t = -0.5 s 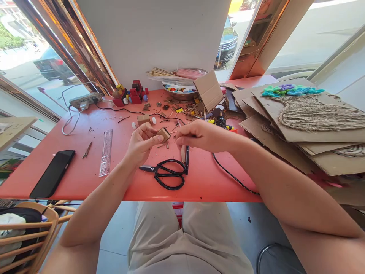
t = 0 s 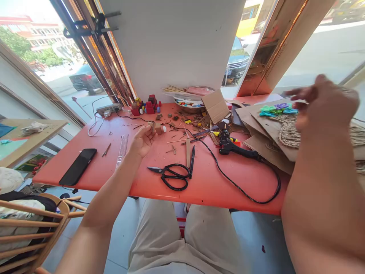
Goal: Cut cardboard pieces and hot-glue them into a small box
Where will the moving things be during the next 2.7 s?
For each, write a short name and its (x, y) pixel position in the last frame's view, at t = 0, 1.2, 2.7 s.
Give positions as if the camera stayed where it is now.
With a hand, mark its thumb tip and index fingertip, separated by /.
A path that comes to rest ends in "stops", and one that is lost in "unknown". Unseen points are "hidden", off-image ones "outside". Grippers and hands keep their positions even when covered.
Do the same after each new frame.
small folded cardboard box: (153, 129) (152, 139) (157, 137)
left hand: (152, 126)/(146, 126) (154, 140)/(140, 138) (156, 136)/(153, 141)

